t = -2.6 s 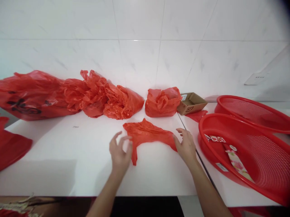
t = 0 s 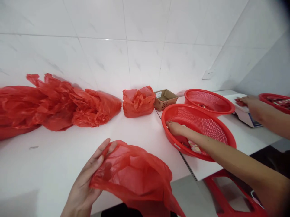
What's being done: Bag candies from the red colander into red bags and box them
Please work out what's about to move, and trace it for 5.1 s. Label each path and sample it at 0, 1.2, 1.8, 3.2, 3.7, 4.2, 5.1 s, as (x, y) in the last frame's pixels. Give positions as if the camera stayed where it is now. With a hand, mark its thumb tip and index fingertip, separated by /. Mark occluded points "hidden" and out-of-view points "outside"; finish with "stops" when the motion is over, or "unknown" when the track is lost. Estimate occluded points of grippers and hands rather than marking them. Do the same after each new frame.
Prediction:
red plastic bag: (134, 175) (143, 169) (143, 171) (141, 167) (140, 169) (139, 172) (132, 174)
red and white candy packet: (169, 127) (143, 167) (139, 171) (143, 164) (143, 167) (139, 171) (135, 168)
long floral snack packet: (195, 146) (188, 144) (142, 153) (142, 147) (142, 149) (140, 151) hidden
small red candy with round white label: (195, 132) (195, 132) (195, 132) (195, 132) (195, 132) (174, 132) (128, 178)
left hand: (103, 154)/(106, 142) (114, 164)/(111, 143) (117, 161)/(114, 139) (116, 168)/(110, 151) (112, 174)/(110, 160) (110, 181)/(110, 171) (88, 185)/(87, 188)
right hand: (165, 121)/(167, 121) (186, 142)/(183, 140) (139, 165)/(135, 161) unknown

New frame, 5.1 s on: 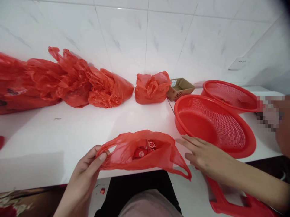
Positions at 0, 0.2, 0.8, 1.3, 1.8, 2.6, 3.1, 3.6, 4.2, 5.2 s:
red plastic bag: (144, 152) (142, 153) (146, 153) hidden (100, 202) (126, 150) (117, 148) (127, 137) (130, 130) (131, 131)
left hand: (107, 153)/(105, 155) (110, 152)/(109, 153) (93, 141)/(99, 140) (62, 122)/(70, 115) (130, 122)/(131, 136) (108, 131)/(118, 132) (96, 141)/(102, 147) (118, 120)/(120, 123) (118, 120)/(117, 122) (124, 121)/(127, 120)
right hand: (189, 161)/(186, 162) (187, 178)/(181, 169) (188, 137)/(191, 144) (174, 102)/(170, 91) (113, 124)/(93, 112) (123, 119)/(114, 113) (146, 124)/(146, 129) (137, 121)/(137, 123) (141, 116)/(142, 118) (133, 123)/(138, 119)

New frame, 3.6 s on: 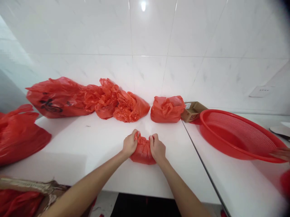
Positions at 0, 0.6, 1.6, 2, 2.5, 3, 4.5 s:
red plastic bag: (143, 151) (145, 145) (146, 147) (146, 144) (125, 132) (135, 140) (103, 132)
left hand: (137, 133)/(138, 136) (135, 133)/(134, 135) (141, 135)/(143, 135) (134, 134)/(135, 135) (121, 130)/(117, 130) (132, 137)/(132, 135) (97, 124)/(98, 121)
right hand: (153, 136)/(152, 139) (156, 133)/(156, 135) (148, 138)/(152, 136) (161, 132)/(163, 136) (159, 131)/(162, 135) (154, 131)/(153, 131) (158, 133)/(157, 131)

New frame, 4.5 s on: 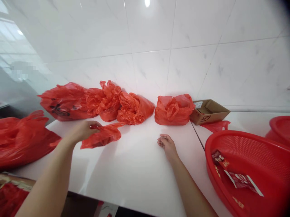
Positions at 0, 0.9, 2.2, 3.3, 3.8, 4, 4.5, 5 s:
red plastic bag: (102, 137) (88, 132) stops
red plastic bag: hidden (176, 93) (141, 175) (143, 173) (148, 178) (147, 178) (148, 175) (143, 178)
red and white candy packet: (243, 181) (243, 181) (243, 181) (243, 181) (238, 175) (238, 174) (223, 153) (142, 181)
small orange candy: (225, 164) (225, 164) (225, 164) hidden hidden hidden hidden (154, 162)
left hand: (96, 129)/(96, 126) (138, 157)/(142, 155) (119, 159)/(119, 158) (123, 169)/(127, 161) (128, 173)/(131, 161) (126, 173)/(129, 162) (129, 171)/(132, 159) (129, 174)/(129, 158)
right hand: (161, 138)/(161, 136) (181, 84)/(178, 81) (180, 171)/(178, 158) (217, 160)/(218, 141) (218, 160)/(212, 152) (222, 160)/(214, 155) (218, 138)/(216, 136) (162, 162)/(153, 160)

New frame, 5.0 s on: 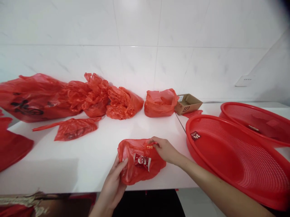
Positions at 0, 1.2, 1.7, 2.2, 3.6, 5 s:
small dark red candy packet: (195, 136) (195, 136) (194, 137) (207, 117) (150, 156) (152, 155)
small orange candy: (150, 146) hidden hidden hidden (140, 151) hidden
left hand: (129, 159)/(126, 147) (119, 155)/(116, 145) (122, 157)/(118, 148) (122, 157)/(120, 148) (119, 154)/(122, 153) (124, 162)/(121, 154)
right hand: (156, 146)/(148, 145) (193, 125)/(193, 127) (195, 140)/(190, 140) (198, 122)/(197, 119) (158, 153)/(151, 145) unknown

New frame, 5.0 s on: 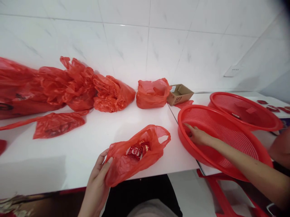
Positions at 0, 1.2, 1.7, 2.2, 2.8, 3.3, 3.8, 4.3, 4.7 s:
red plastic bag: (136, 156) (135, 155) (132, 156) (131, 156) (134, 155) (131, 158) (127, 152) (129, 134) (119, 158)
red and white candy packet: (135, 151) (134, 153) (134, 156) (135, 155) (137, 153) (135, 157) hidden hidden hidden
small dark red candy packet: (144, 146) (141, 148) (141, 150) (142, 150) (143, 148) (142, 152) hidden hidden hidden
small orange candy: hidden (132, 146) (127, 149) (128, 148) (130, 146) (128, 151) hidden hidden hidden
left hand: (114, 157)/(111, 149) (110, 156)/(112, 150) (100, 156)/(104, 152) (101, 159)/(104, 155) (109, 156)/(109, 155) (96, 163)/(97, 162) (57, 91)/(60, 93) (60, 74)/(80, 98) (134, 116)/(132, 123)

